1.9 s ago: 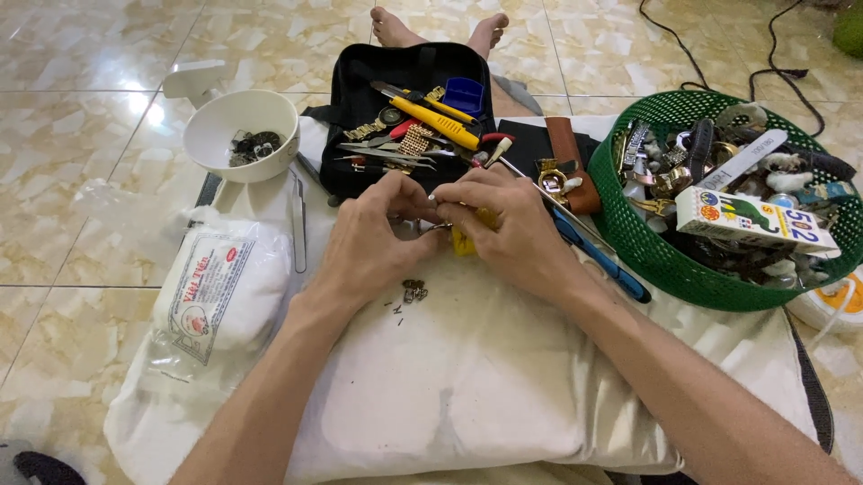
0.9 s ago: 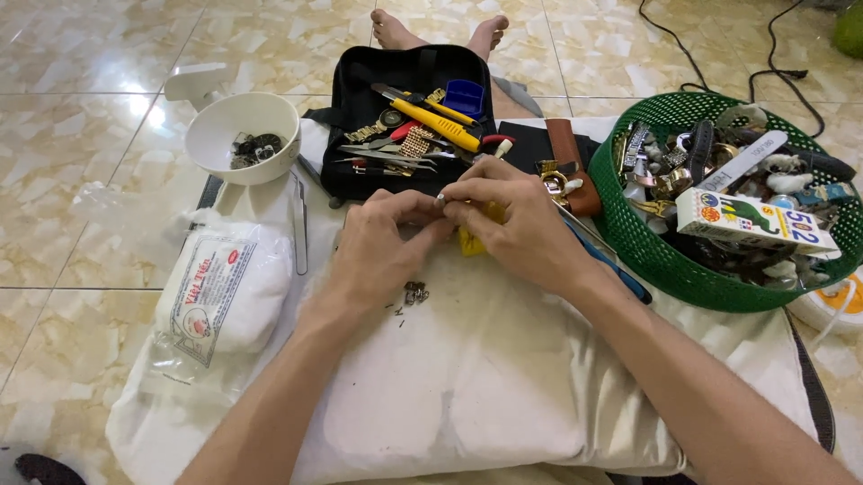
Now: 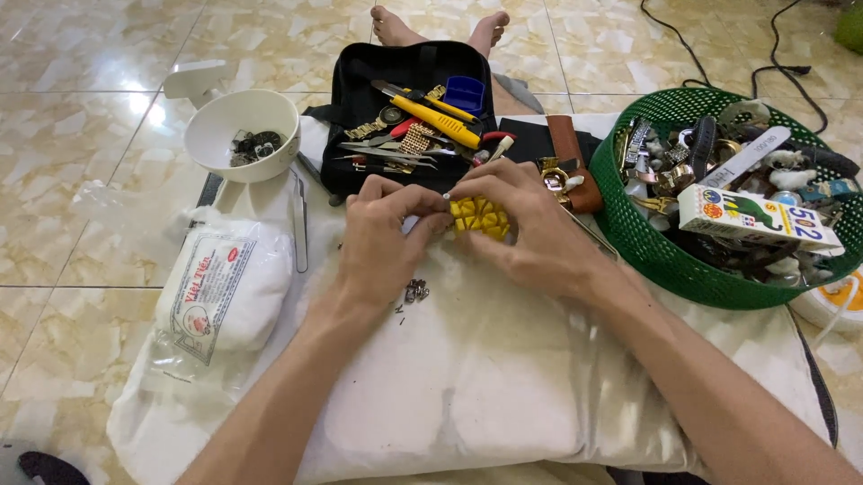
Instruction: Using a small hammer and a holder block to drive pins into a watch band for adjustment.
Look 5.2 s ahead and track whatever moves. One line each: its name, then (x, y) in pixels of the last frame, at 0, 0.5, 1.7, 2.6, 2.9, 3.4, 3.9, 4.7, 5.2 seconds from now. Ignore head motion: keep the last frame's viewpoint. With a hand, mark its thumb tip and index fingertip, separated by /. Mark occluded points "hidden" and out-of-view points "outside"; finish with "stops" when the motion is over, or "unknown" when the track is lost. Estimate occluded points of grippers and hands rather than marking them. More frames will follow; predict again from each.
left hand: (449, 218)/(445, 210) (445, 220)/(453, 209) (446, 234)/(448, 223) (450, 235)/(448, 225) (454, 232)/(449, 224) (454, 237)/(448, 222) (455, 234)/(448, 221) (456, 233)/(447, 220) (445, 227)/(445, 215)
right hand: (460, 243)/(445, 192) (451, 215)/(442, 197) (458, 210)/(453, 193) (460, 207)/(445, 199) (462, 206)/(444, 196) (460, 206)/(443, 197) (458, 206)/(443, 198) (457, 207)/(436, 200) (450, 214)/(440, 204)

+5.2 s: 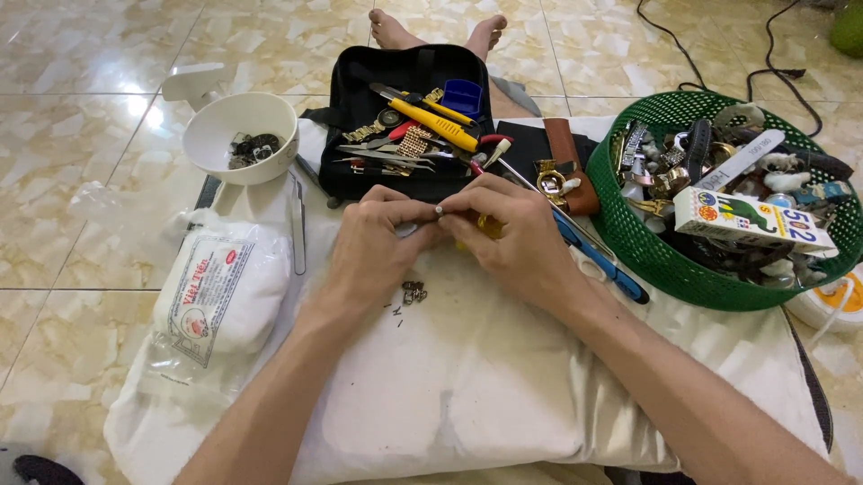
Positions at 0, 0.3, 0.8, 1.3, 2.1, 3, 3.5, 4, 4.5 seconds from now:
small watchmaker's hammer: (537, 190) (537, 190) (526, 189) (496, 189) (478, 187) (489, 161) (490, 175) (484, 184) (491, 167)
right hand: (446, 217)/(435, 208) (448, 216)/(438, 205) (535, 199)/(532, 182) (513, 187)/(494, 182) (493, 195)/(477, 191) (503, 164)/(488, 163) (504, 175)/(492, 179) (510, 191)/(484, 187) (513, 168)/(498, 170)

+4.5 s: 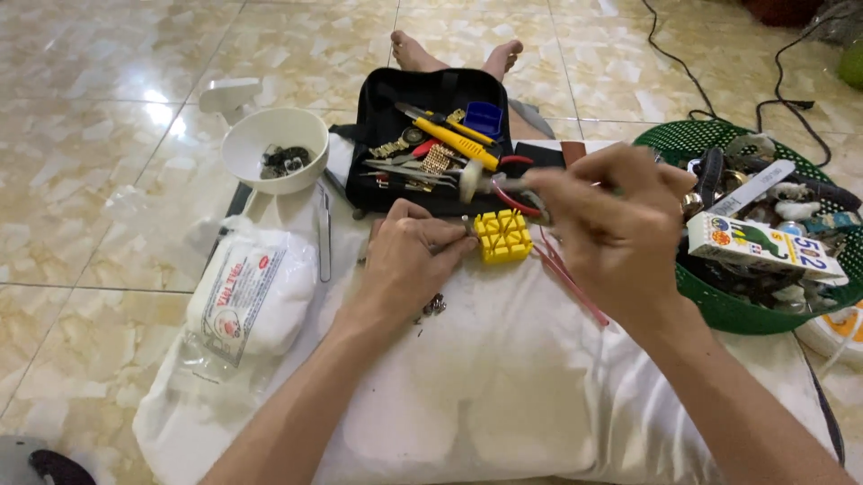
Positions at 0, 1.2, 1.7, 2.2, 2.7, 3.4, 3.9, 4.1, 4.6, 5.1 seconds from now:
small watchmaker's hammer: (526, 185) (512, 201) (527, 179) (513, 204) (510, 215) (483, 196) (489, 175) (500, 170) (503, 179) (484, 192)
watch with metal band: (437, 248) (438, 250) (439, 248) (441, 248) (441, 248) (446, 248) (449, 241) (453, 241) (452, 246) (451, 248)
small metal pin punch: (465, 221) (465, 227) (465, 222) (469, 223) (472, 227) (478, 217) (483, 209) (488, 216) (487, 218) (479, 223)
right hand: (543, 186)/(530, 187) (537, 206)/(508, 203) (541, 180)/(530, 177) (542, 216)/(513, 201) (521, 217)/(504, 206) (482, 225)/(472, 218) (491, 197)/(478, 185) (488, 193)/(482, 173) (487, 195)/(487, 187) (474, 205)/(475, 196)

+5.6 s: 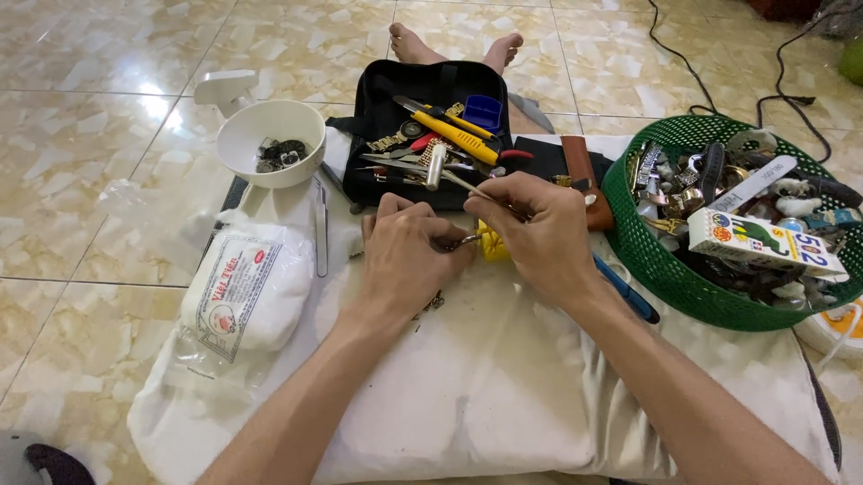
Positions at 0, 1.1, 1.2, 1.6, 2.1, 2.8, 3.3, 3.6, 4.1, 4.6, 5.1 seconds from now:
small watchmaker's hammer: (480, 193) (464, 213) (464, 215) (466, 216) (466, 219) (464, 221) (481, 221) (530, 204) (550, 183) (481, 218) (470, 226)
left hand: (475, 242)/(468, 234) (472, 246)/(466, 243) (479, 243)/(466, 244) (475, 244)/(465, 248) (480, 243)/(468, 244) (479, 243)/(471, 240) (482, 244)/(474, 240) (476, 245)/(475, 241) (471, 244)/(475, 239) (480, 243)/(478, 249) (473, 247)/(473, 240)
right hand: (475, 203)/(470, 197) (470, 224)/(463, 208) (470, 234)/(462, 214) (467, 226)/(459, 201) (464, 226)/(456, 205) (456, 220)/(449, 204) (486, 219)/(480, 203) (546, 214)/(537, 202) (563, 183)/(556, 183) (501, 228)/(483, 213) (490, 234)/(470, 210)

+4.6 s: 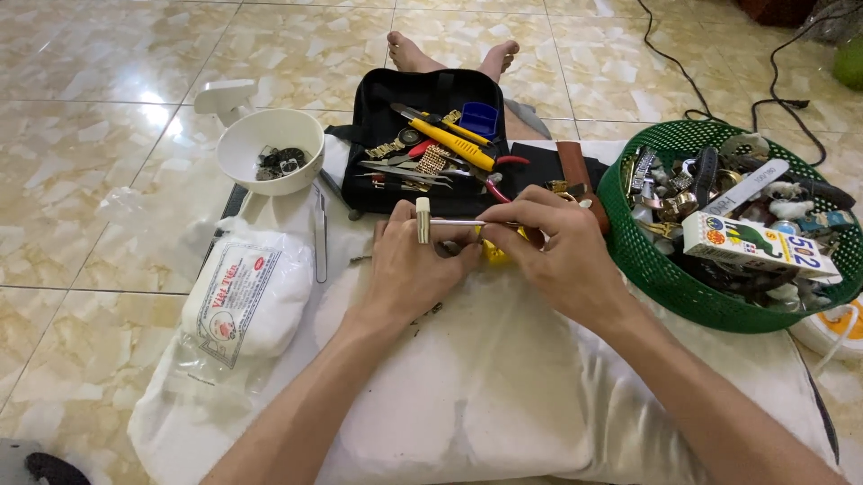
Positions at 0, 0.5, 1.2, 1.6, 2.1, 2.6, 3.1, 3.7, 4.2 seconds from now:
small watchmaker's hammer: (479, 222) (468, 231) (532, 207) (544, 198) (540, 198) (527, 212) (552, 195) (529, 207) (552, 183)
left hand: (478, 248)/(477, 253) (471, 252)/(472, 245) (476, 250)/(475, 235) stops
right hand: (498, 233)/(481, 217) (488, 238)/(468, 215) (549, 201)/(542, 196) (556, 203)/(546, 193) (554, 207)/(544, 195) (539, 221)/(525, 214) (560, 208)/(549, 192) (544, 214)/(535, 199) (568, 195)/(560, 176)

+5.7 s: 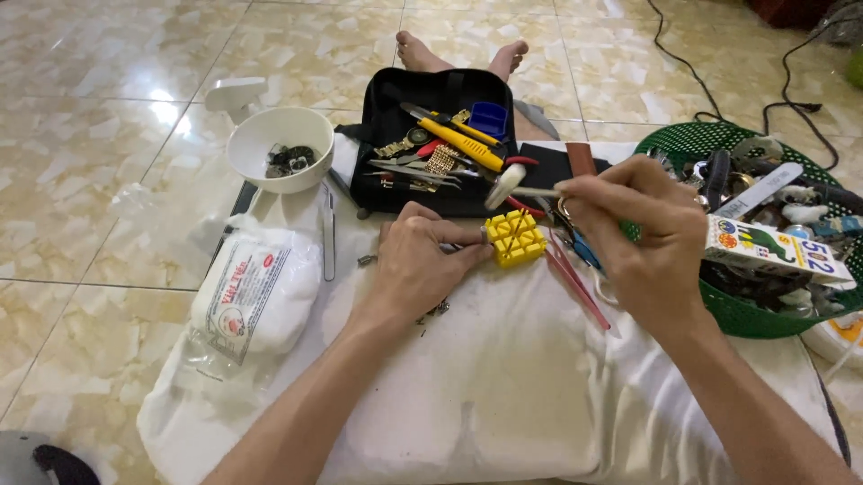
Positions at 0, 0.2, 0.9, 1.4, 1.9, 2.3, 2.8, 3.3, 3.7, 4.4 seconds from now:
small watchmaker's hammer: (558, 193) (552, 202) (539, 211) (542, 206) (557, 192) (549, 204) (543, 206) (536, 213) (537, 212) (538, 201)
right hand: (572, 205)/(565, 187) (562, 211)/(554, 197) (559, 211)/(546, 207) (565, 212)/(548, 208) (567, 197)/(564, 186) (561, 203)/(553, 197) (563, 199)/(552, 204) (558, 212)/(546, 212) (554, 215)/(543, 209) (553, 195)/(542, 188)

